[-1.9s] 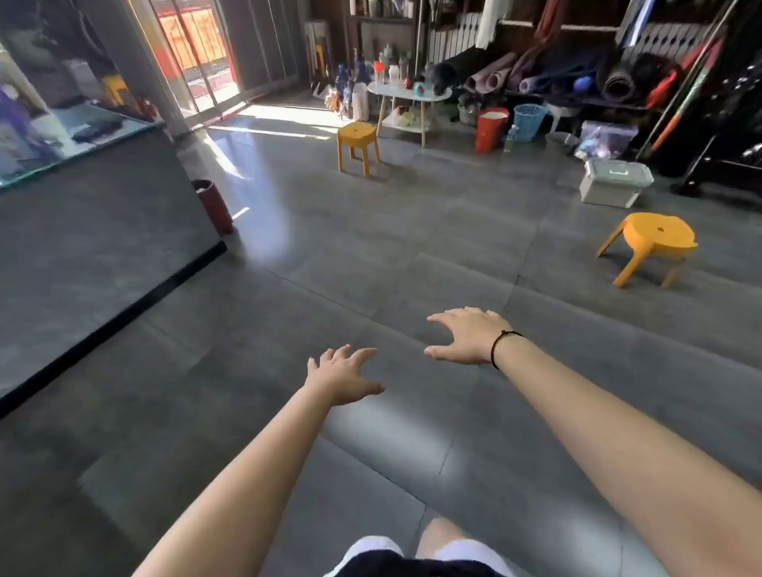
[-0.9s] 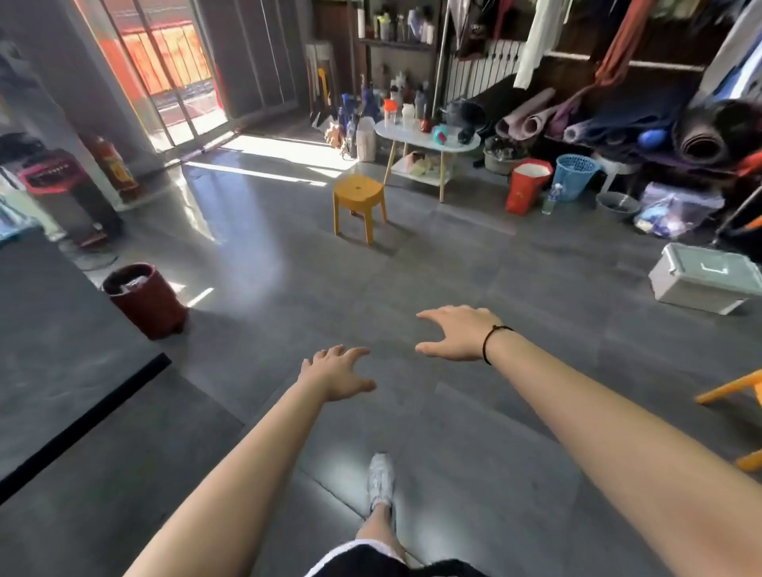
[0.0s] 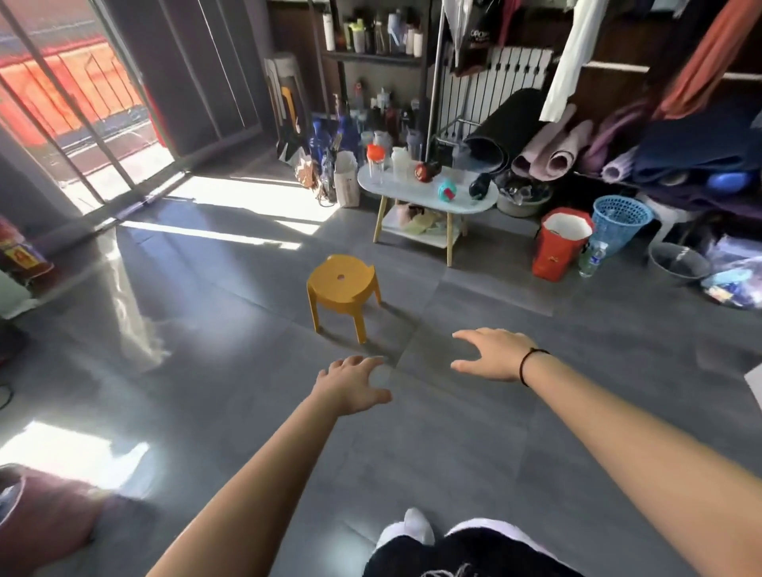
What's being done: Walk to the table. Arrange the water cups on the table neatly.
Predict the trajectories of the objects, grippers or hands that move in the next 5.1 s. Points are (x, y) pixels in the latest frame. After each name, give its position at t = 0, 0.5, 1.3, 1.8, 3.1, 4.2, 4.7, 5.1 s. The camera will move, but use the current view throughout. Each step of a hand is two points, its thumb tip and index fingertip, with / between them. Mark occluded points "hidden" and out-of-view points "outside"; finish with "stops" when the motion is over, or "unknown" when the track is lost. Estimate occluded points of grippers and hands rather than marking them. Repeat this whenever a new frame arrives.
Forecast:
gray-lid shaker with red lettering: (461, 158) (461, 158) (461, 158) (461, 158) (461, 158) (461, 158) (459, 163) (464, 176)
left hand: (394, 391)/(382, 355) (382, 235)/(378, 222) (411, 153)/(413, 149) (415, 142)/(416, 139) (425, 202)/(433, 191) (430, 182)/(447, 171) (427, 188)/(443, 181) (420, 193)/(436, 182)
right hand: (450, 363)/(454, 333) (409, 221)/(415, 210) (429, 138)/(433, 134) (439, 142)/(445, 139) (435, 188)/(446, 177) (467, 176)/(473, 166) (449, 163)/(471, 157) (450, 176)/(470, 172)

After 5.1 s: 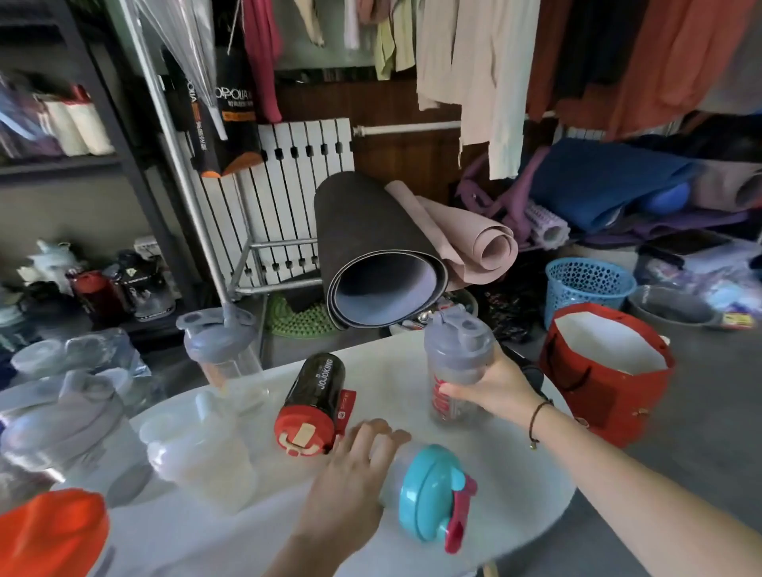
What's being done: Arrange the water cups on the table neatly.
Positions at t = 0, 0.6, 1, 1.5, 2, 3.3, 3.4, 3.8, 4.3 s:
clear shaker with teal lid: (419, 488) (376, 367) (389, 327) (396, 331) stops
gray-lid shaker with red lettering: (457, 363) (482, 416) (476, 417) (457, 406) (434, 439) stops
black shaker with green cap: (527, 371) (527, 371) (527, 371) (527, 371) (527, 371) (495, 375) (487, 373) (477, 312) (462, 331)
left hand: (366, 512)/(406, 442) (406, 410)/(361, 371) (413, 353)/(373, 334) (399, 364)/(366, 336) (406, 351)/(357, 307) (414, 327)/(369, 305) (413, 335)/(365, 299) (403, 345)/(353, 294) (410, 346)/(362, 303)
right hand: (439, 391)/(461, 343) (466, 458)/(478, 392) (458, 471)/(465, 399) (439, 446)/(457, 392) (422, 483)/(427, 411) (525, 373)/(467, 347) (514, 381)/(465, 339) (465, 320)/(474, 312) (446, 341)/(476, 306)

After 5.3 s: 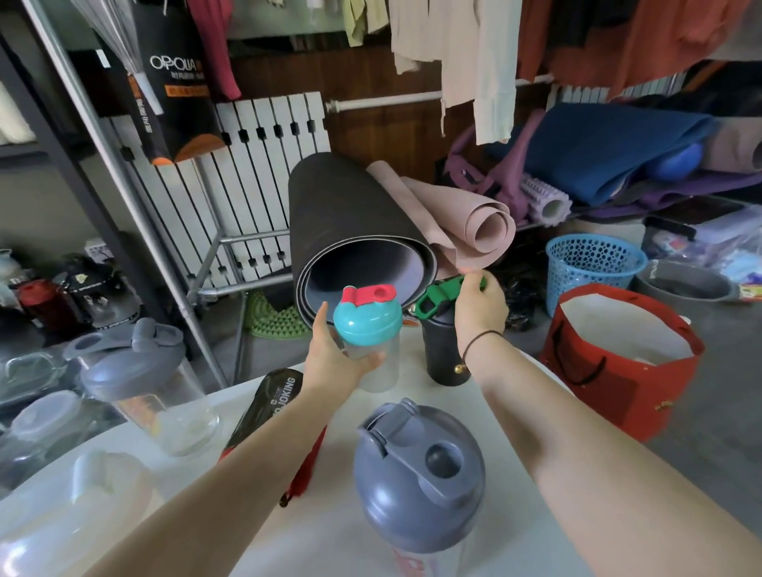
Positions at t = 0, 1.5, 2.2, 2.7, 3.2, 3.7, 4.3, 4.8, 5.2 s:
black shaker with green cap: (444, 335) (435, 317) stops
dark shaker with red lid: (268, 403) (268, 403) (251, 473) (292, 449) (295, 362) (297, 352) stops
left hand: (384, 354)/(327, 303) (390, 345)/(342, 319) (251, 423)/(313, 400) (249, 464)/(304, 394) (318, 375)/(292, 351) (321, 359)/(264, 345) (295, 367)/(264, 332) (297, 381)/(266, 358) outside/(401, 506)
right hand: (481, 270)/(467, 271) (437, 342)/(451, 304) (443, 397)/(472, 346) (452, 451)/(459, 366) (473, 444)/(486, 358) (472, 443)/(485, 358) (473, 443)/(486, 357) (473, 440)/(486, 364) outside/(419, 465)

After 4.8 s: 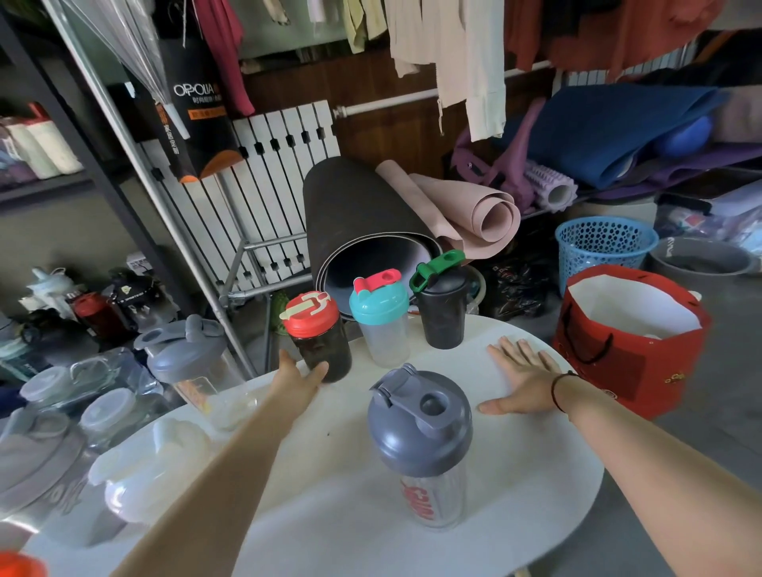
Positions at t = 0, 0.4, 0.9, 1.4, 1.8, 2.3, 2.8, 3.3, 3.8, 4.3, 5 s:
gray-lid shaker with red lettering: (423, 445) (423, 442) (475, 335) (488, 317) stops
frosted shaker with white lid: (152, 471) (152, 471) (152, 471) (152, 471) (152, 471) (152, 471) (186, 501) (395, 374) (429, 352) (428, 357) (422, 355)
gray-lid shaker with orange label: (198, 370) (198, 370) (198, 370) (198, 370) (198, 370) (198, 370) (198, 370) (198, 370) (198, 370) (198, 370) (212, 383)
left hand: (321, 365)/(293, 347) (458, 544)/(413, 460) (488, 383)/(456, 337) (471, 385)/(450, 375) (448, 473)/(441, 426) (293, 412)/(301, 382) (185, 514)/(209, 411) (412, 382)/(384, 310) (442, 350)/(403, 298) (448, 362)/(407, 297) (218, 322)/(126, 293)
right hand: (478, 409)/(490, 343) (470, 515)/(426, 426) (458, 398)/(491, 354) (466, 370)/(510, 338) (467, 395)/(514, 356) (303, 514)/(336, 450) (338, 564)/(342, 476) (454, 488)/(502, 398) (475, 458)/(544, 383) (471, 459)/(540, 385) (469, 457)/(537, 388)

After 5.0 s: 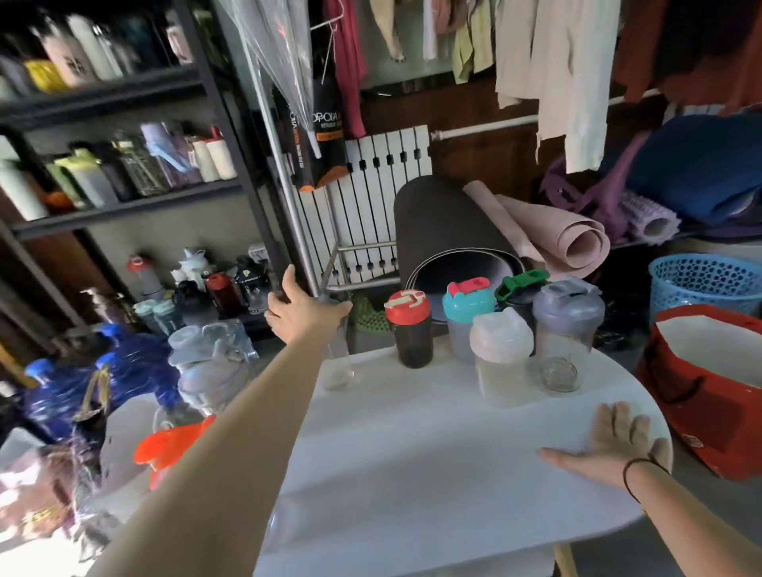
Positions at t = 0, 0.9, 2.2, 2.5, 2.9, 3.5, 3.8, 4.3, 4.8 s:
gray-lid shaker with red lettering: (566, 335) (566, 335) (559, 332) (555, 331) stops
gray-lid shaker with orange label: (332, 347) (394, 354) (424, 355) (428, 353) stops
clear shaker with orange lid: (174, 450) (174, 450) (174, 450) (174, 450) (174, 450) (174, 450) (174, 450) (174, 450) (313, 448)
left hand: (346, 301)/(289, 271) (426, 373)/(382, 364) (451, 407)/(416, 387) (454, 404)/(417, 383) (452, 405)/(413, 381) (446, 457)/(409, 425) (432, 511)/(401, 461) (231, 557)/(142, 542) (229, 462)/(160, 427)
right hand: (536, 444)/(608, 402) (532, 443)/(609, 401) (544, 385)/(573, 353) (533, 385)/(570, 354) (509, 398)/(587, 362) (522, 436)/(577, 412) (449, 484)/(490, 450) (245, 558)/(281, 447) (289, 493)/(334, 418)

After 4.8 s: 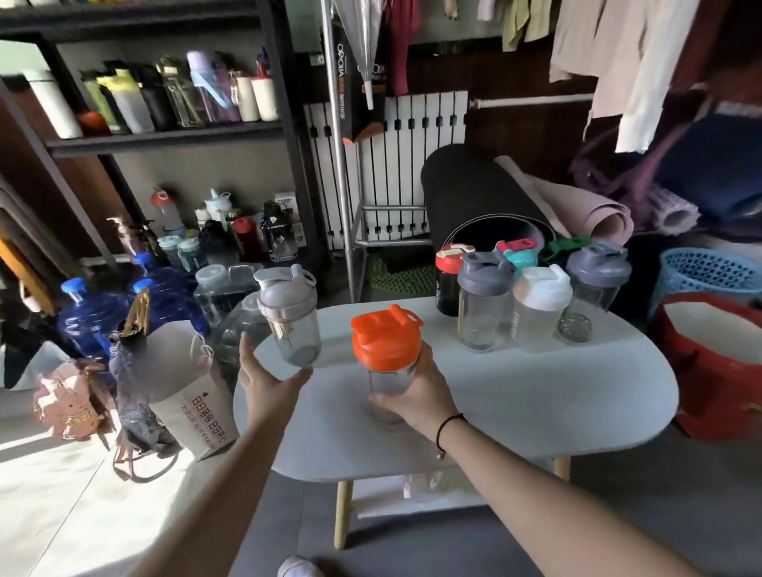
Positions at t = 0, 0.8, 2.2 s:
clear shaker with orange lid: (388, 360) (636, 336) (638, 328)
clear shaker with light gray lid: (290, 314) (449, 334) (562, 334)
left hand: (308, 368)/(248, 333) (476, 378)/(439, 350) (591, 378)/(526, 348)
right hand: (367, 394)/(402, 340) (602, 356)/(656, 331) (613, 366)/(655, 333)

